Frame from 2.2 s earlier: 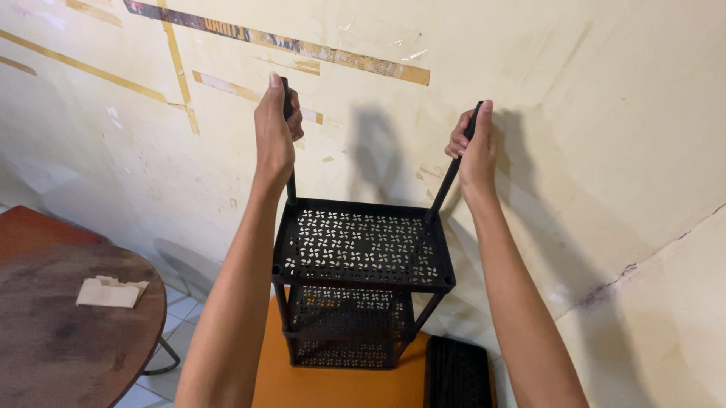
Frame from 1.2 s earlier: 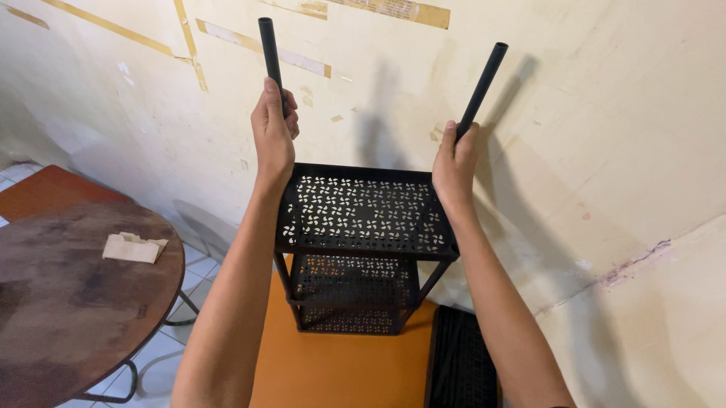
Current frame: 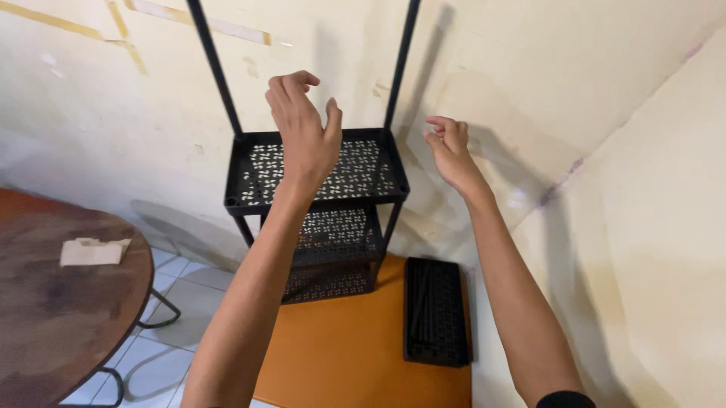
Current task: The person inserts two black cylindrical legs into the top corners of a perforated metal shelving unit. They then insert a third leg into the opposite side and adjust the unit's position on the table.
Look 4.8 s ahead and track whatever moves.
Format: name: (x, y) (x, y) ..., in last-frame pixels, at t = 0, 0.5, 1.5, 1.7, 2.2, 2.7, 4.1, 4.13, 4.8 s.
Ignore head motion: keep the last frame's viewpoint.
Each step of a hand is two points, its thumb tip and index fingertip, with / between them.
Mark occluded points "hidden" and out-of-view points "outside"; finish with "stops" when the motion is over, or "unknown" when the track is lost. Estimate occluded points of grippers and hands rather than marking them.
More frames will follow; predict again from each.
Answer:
black cylindrical leg: hidden hidden (435, 308) (434, 305) (442, 282) (480, 194) (455, 140) (452, 139) (314, 123)
left hand: (331, 104)/(314, 85) (472, 204)/(477, 192) (429, 311)/(434, 296) (428, 308)/(435, 295) (438, 281)/(440, 263) (483, 190)/(475, 183) (462, 137)/(462, 129) (461, 136)/(461, 128) (312, 118)/(313, 110)
right hand: (427, 135)/(428, 124) (490, 219)/(487, 211) (435, 311)/(442, 302) (429, 309)/(440, 299) (447, 297)/(444, 293) (496, 217)/(500, 202) (476, 157)/(477, 138) (472, 156)/(476, 136) (397, 142)/(400, 125)

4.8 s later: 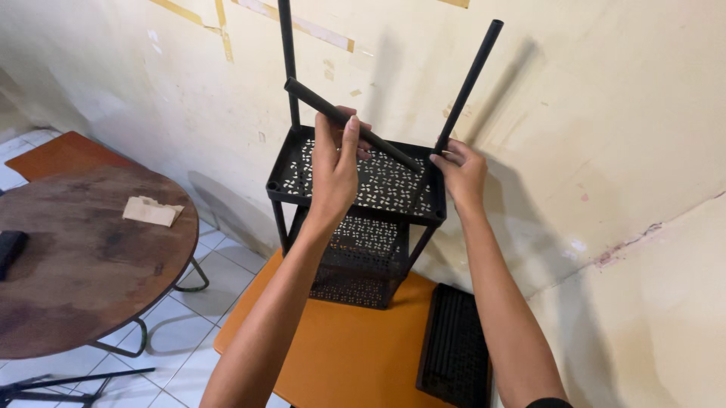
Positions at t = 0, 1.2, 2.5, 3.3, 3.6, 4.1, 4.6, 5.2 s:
black cylindrical leg: (353, 126) (267, 105) (266, 114) (263, 114) (257, 107) stops
left hand: (351, 120)/(354, 113) (272, 99)/(286, 96) (267, 90)/(277, 103) (251, 65)/(265, 114) (247, 61)/(274, 75) (242, 54)/(281, 88) (226, 43)/(264, 90) (231, 90)/(265, 126)
right hand: (434, 157)/(441, 141) (343, 185)/(356, 162) (397, 174)/(407, 155) (386, 181)/(412, 146) (386, 181)/(412, 147) (386, 179)/(412, 148) (394, 176)/(409, 148) (395, 177)/(409, 150)

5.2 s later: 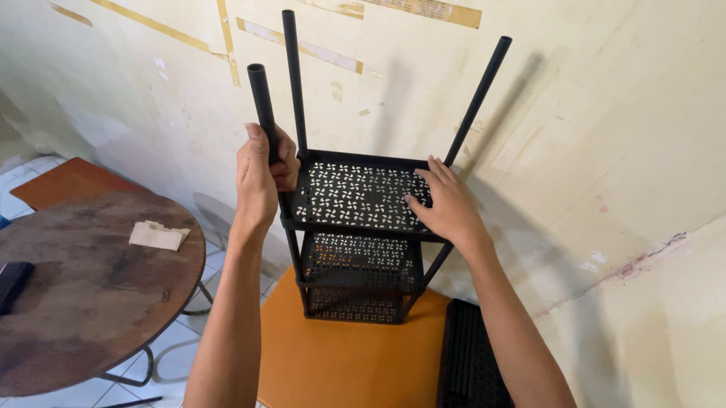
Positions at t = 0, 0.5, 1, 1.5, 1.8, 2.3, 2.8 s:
left hand: (247, 124)/(281, 157) (263, 139)/(291, 168) (276, 154)/(289, 181) (277, 125)/(288, 148) (266, 119)/(288, 152) (249, 85)/(275, 132) (252, 107)/(280, 148)

